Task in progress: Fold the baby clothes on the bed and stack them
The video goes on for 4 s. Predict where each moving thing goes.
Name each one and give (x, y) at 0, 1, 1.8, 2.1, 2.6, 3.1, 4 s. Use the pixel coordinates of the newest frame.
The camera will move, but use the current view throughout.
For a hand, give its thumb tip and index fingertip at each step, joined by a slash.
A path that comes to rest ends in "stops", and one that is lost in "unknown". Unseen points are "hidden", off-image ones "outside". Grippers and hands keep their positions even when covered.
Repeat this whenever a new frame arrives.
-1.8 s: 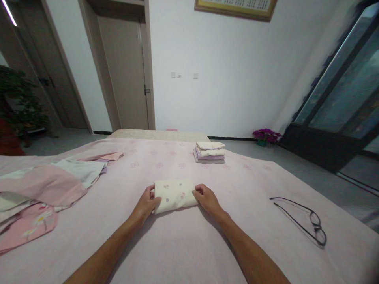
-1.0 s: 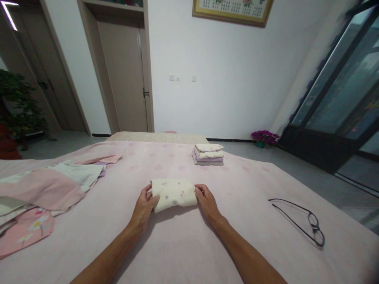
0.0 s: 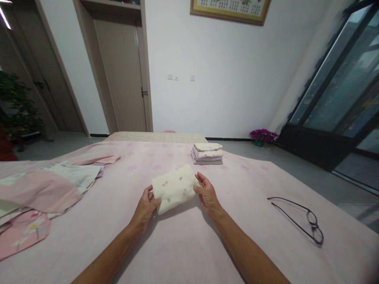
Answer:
cream patterned baby garment: (175, 189) (174, 196) (190, 185) (199, 179) (222, 111) (207, 144) (207, 144)
left hand: (163, 199)/(158, 186) (162, 198)/(156, 189) (156, 190)/(149, 179) (157, 198)/(157, 189) (157, 199)/(162, 194) (158, 198)/(164, 197) (159, 198)/(164, 198)
right hand: (194, 188)/(197, 175) (179, 208)/(170, 192) (195, 177)/(195, 175) (204, 173)/(203, 174) (226, 120)/(229, 112) (211, 151)/(206, 147) (210, 150)/(205, 145)

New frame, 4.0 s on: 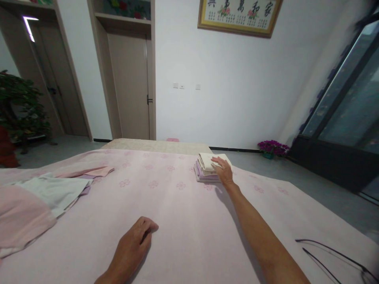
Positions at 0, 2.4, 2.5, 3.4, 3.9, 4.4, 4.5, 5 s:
white baby shirt with pink sleeves: (52, 193) (36, 197) (41, 197) (105, 203) stops
left hand: (149, 234)/(156, 233) (28, 208)/(22, 213) (33, 199)/(31, 203) (101, 239)/(106, 225) (102, 238)/(107, 225) (101, 238)/(106, 226) stops
right hand: (217, 166)/(211, 160) (186, 224)/(185, 212) (186, 224)/(185, 213) (189, 219)/(186, 216) (189, 221)/(186, 217) (190, 223)/(186, 217) stops

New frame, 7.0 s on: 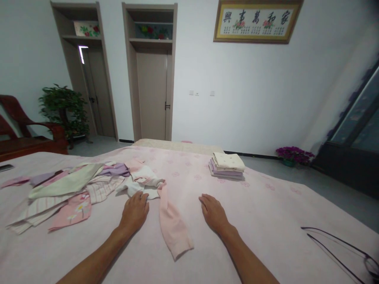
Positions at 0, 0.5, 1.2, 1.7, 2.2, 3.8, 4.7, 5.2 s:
white baby shirt with pink sleeves: (146, 181) (146, 181) (146, 181) (146, 181) (146, 181) (140, 187) (151, 225) (158, 186)
left hand: (146, 202)/(148, 195) (149, 205)/(154, 199) (149, 205)/(154, 200) (149, 205)/(155, 199) (149, 205)/(155, 199) (146, 192)/(147, 185) (141, 253)/(150, 243) (110, 159)/(112, 161)
right hand: (204, 205)/(200, 199) (204, 205)/(200, 199) (206, 203)/(201, 200) (207, 203)/(201, 200) (205, 203)/(200, 199) (154, 261)/(150, 258) (167, 209)/(165, 207) (202, 168)/(209, 169)

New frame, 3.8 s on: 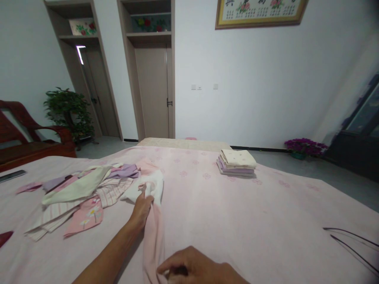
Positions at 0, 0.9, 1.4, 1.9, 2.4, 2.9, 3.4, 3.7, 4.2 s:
white baby shirt with pink sleeves: (149, 189) (163, 228) (167, 189) (184, 217) (187, 221) (192, 221) stops
left hand: (156, 196)/(156, 188) (157, 263)/(165, 251) (117, 168)/(120, 169) (157, 159)/(153, 163) (163, 172)/(163, 176) (187, 192)/(185, 184) (188, 195)/(186, 185) stops
right hand: (171, 272)/(166, 267) (179, 212)/(177, 210) (216, 172)/(224, 172) (220, 166)/(225, 166) (222, 180)/(225, 183) (227, 183)/(232, 189) (237, 189)/(235, 189) (243, 188)/(248, 190) (263, 197)/(267, 203)

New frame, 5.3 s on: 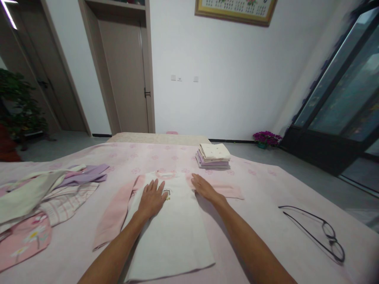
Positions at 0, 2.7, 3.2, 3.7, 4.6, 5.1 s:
white baby shirt with pink sleeves: (171, 217) (167, 216) (167, 216) (166, 214) (168, 207) (167, 206)
white and pink striped baby garment: (68, 202) (49, 197) stops
left hand: (166, 193)/(164, 183) (47, 196)/(61, 186) (142, 188)/(146, 181) (143, 175)/(142, 175) (134, 173)/(134, 169) unknown
right hand: (194, 181)/(192, 175) (207, 184)/(209, 178) (207, 184)/(208, 178) (203, 174)/(201, 176) (190, 170)/(191, 170) (145, 195)/(144, 184)

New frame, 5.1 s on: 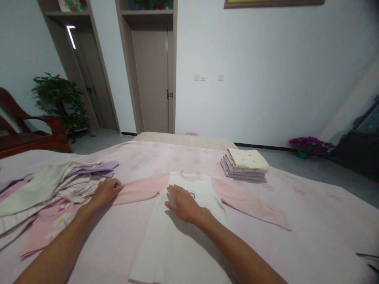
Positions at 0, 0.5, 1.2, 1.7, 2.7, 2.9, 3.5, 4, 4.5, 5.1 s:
right hand: (167, 204)/(166, 189) (159, 212)/(155, 198) (162, 211)/(155, 203) (173, 191)/(169, 185) (265, 209)/(265, 199) (257, 217)/(252, 208) outside/(234, 265) (207, 222)/(203, 207) (204, 213)/(207, 197) (207, 211)/(207, 199)

